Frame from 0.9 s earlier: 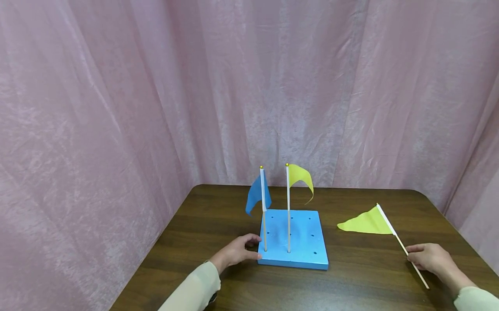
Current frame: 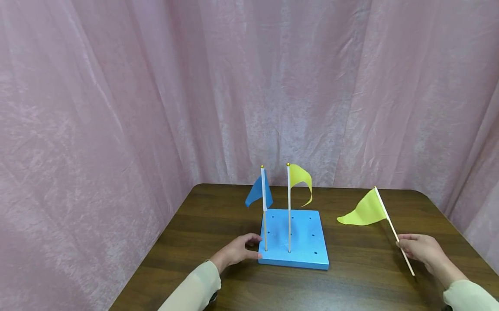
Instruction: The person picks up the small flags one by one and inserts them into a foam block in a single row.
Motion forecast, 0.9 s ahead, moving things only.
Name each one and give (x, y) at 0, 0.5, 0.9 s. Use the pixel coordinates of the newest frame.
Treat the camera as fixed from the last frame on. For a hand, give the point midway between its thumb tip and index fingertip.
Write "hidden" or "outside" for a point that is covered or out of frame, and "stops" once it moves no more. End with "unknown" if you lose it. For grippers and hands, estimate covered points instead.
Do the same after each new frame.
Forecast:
yellow triangular flag on a stick: hidden (372, 191) (364, 184)

